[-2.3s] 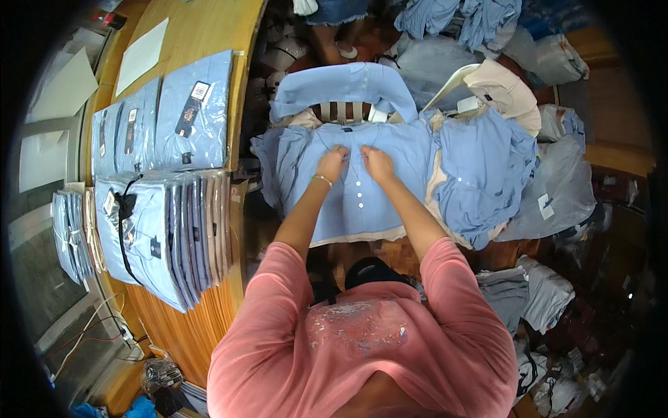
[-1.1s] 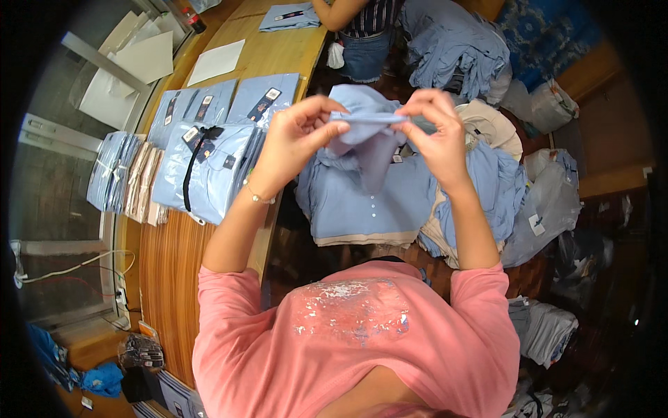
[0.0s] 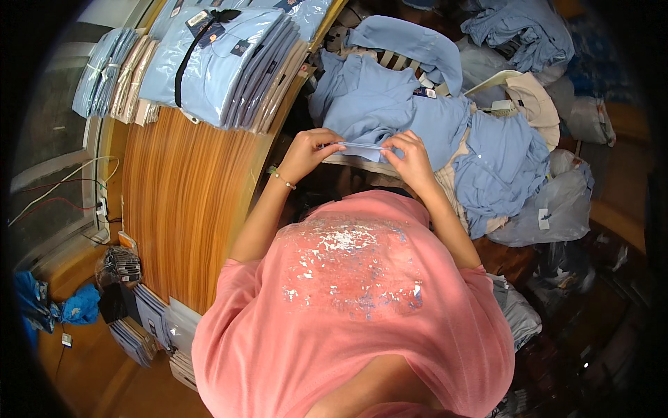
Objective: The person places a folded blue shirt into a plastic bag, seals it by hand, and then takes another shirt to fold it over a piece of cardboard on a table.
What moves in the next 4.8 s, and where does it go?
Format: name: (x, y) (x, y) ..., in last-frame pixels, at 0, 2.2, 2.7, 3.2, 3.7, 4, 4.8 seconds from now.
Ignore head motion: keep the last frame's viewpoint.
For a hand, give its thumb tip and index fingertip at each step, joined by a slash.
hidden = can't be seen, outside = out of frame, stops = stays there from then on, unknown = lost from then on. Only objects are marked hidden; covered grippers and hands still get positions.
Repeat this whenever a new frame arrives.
light blue buttoned shirt: (371, 117) (499, 37) (400, 115) (392, 110) (402, 106) (401, 126) (103, 236)
left hand: (342, 148)/(341, 144) (349, 74)/(356, 72) (318, 112)/(317, 111) (356, 90)/(358, 88) (343, 73)/(339, 75) (318, 157)/(311, 157) (32, 260)/(33, 253)

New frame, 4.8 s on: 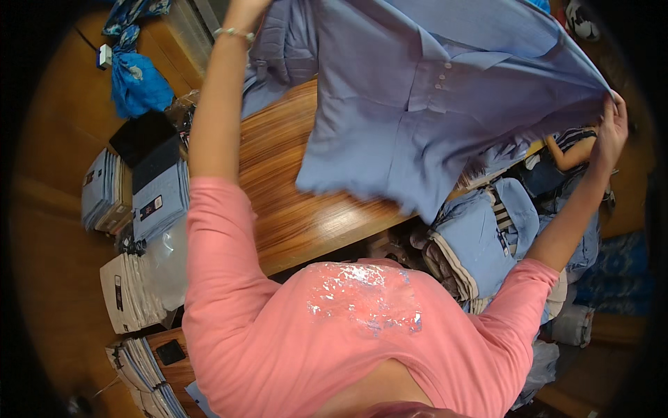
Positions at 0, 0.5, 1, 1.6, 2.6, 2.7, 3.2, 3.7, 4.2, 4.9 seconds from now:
light blue buttoned shirt: (417, 104) (295, 159) (306, 175) (317, 188) (293, 183) stops
stack of clear plastic bags: (167, 266) (167, 266) (167, 266) (167, 266) (167, 266) (167, 266) (167, 266) (181, 261) (176, 263) (157, 268)
left hand: outside (182, 158)/(171, 153) (269, 257)/(239, 253) (228, 188)/(218, 189) (218, 245)/(206, 237) (197, 264)/(187, 258) (209, 290)/(201, 290) (188, 283)/(185, 282) (173, 277)/(169, 280) (178, 280)/(169, 274)
right hand: (603, 94)/(598, 88) (301, 214)/(295, 209) (393, 198)/(393, 176) (363, 125)/(360, 114) (394, 148)/(400, 129) (390, 149)/(396, 129) (340, 167)/(334, 155) (304, 200)/(297, 195) (263, 242)/(255, 240) (191, 274)/(188, 272)

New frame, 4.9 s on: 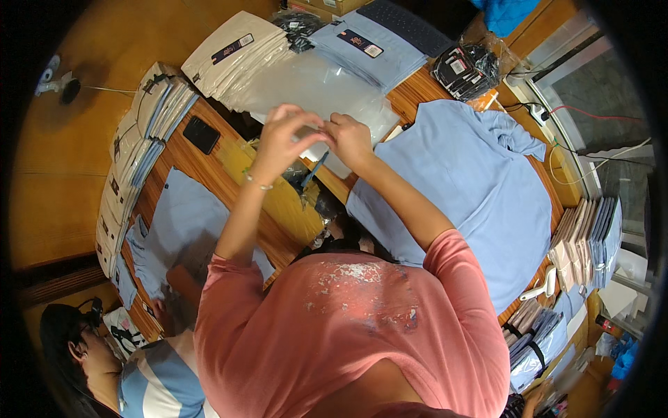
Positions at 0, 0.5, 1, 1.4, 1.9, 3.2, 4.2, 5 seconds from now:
light blue buttoned shirt: (464, 199) (464, 199) (464, 199) (464, 199) (464, 199) (466, 232) (484, 227) (478, 229)
tan cardboard sheet: hidden (443, 167) (453, 181) (450, 175) (451, 179) (536, 220) stops
stack of clear plastic bags: (313, 94) (327, 111) stops
left hand: (314, 130)/(316, 115) (304, 139)/(309, 115) (379, 176)/(382, 151) (403, 189)/(409, 169) (402, 189)/(407, 171) (350, 212)/(355, 211) (419, 225)/(421, 224) (418, 229)/(418, 231)
right hand: (325, 137)/(326, 131) (486, 197)/(483, 193) (475, 199)/(481, 191) (462, 191)/(474, 183) (459, 194)/(470, 181) (473, 341)/(475, 341) (474, 332)/(475, 332) (466, 269)/(466, 269)

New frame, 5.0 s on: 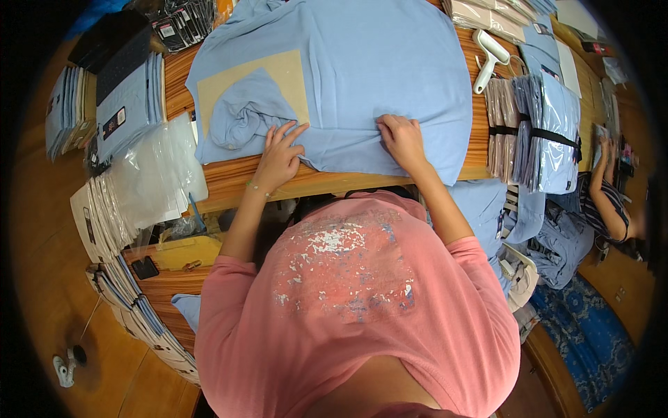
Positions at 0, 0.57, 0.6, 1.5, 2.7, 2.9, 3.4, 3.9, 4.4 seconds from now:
light blue buttoned shirt: (344, 89) (344, 86) (346, 86) (346, 88) (344, 69) (345, 64) (333, 88) (331, 98) (322, 96)
left hand: (293, 155)/(295, 156) (296, 155)/(299, 156) (296, 155)/(298, 157) (294, 155)/(297, 156) (297, 79)/(295, 76) (301, 73)/(298, 68) (308, 99)/(306, 90) (225, 119)/(227, 117) (240, 119)/(232, 116)
right hand: (382, 129)/(382, 128) (449, 214)/(448, 212) (446, 206)/(445, 204) (444, 204)/(442, 204) (463, 77)/(469, 69) (466, 74)/(472, 66) (445, 121)/(453, 102) (264, 117)/(258, 100) (316, 150)/(308, 138)

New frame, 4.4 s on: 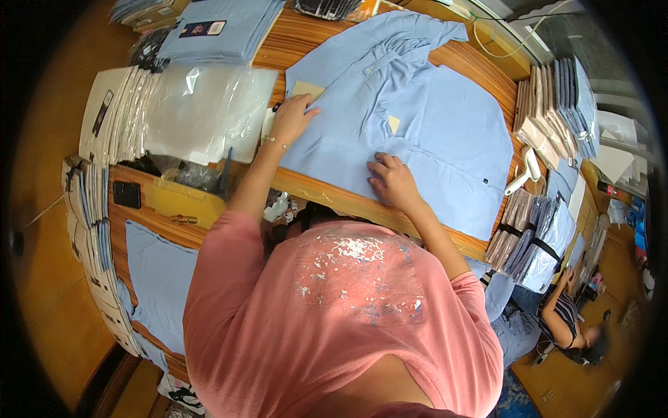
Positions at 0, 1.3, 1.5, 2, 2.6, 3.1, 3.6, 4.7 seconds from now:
light blue buttoned shirt: (397, 136) (411, 143) (410, 138) (400, 132) (393, 161) (376, 157) (382, 172) (392, 158)
left hand: (318, 112)/(311, 103) (277, 156)/(282, 154) (294, 134)/(267, 117) (346, 35)/(337, 31) (298, 165)/(293, 153) (303, 176)/(292, 170) (321, 96)/(326, 91) (341, 116)/(335, 91)
right hand: (375, 178)/(373, 164) (465, 199)/(466, 195) (494, 166)/(495, 157) (505, 133)/(505, 124) (492, 235)/(493, 230) (340, 67)/(330, 61) (360, 154)/(350, 133) (489, 199)/(498, 188)

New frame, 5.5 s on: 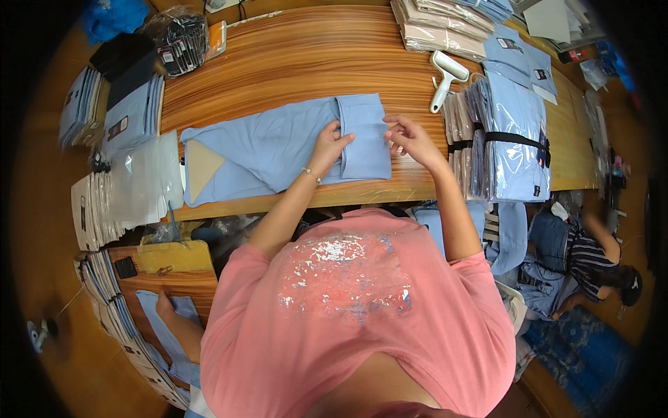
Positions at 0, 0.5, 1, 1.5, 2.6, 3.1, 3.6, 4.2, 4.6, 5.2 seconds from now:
light blue buttoned shirt: (287, 146) (282, 149) (275, 158) (270, 156) (266, 154) (268, 153) (242, 112) (307, 151) stops
left hand: (354, 135)/(348, 124) (376, 180)/(366, 144) (308, 180)/(319, 169) (213, 173)/(211, 167) (200, 167)/(204, 170) (212, 160)/(199, 166) (189, 146)/(185, 139) (267, 191)/(265, 186) (275, 190)/(269, 185) (274, 189)/(273, 184)
right hand: (386, 136)/(382, 123) (383, 136)/(372, 120) (361, 125)/(354, 120) (259, 110)/(263, 104) (240, 103)/(242, 104) (246, 103)/(249, 94) (276, 63)/(271, 50) (369, 180)/(368, 174) (351, 183)/(352, 187) (348, 187)/(353, 188)

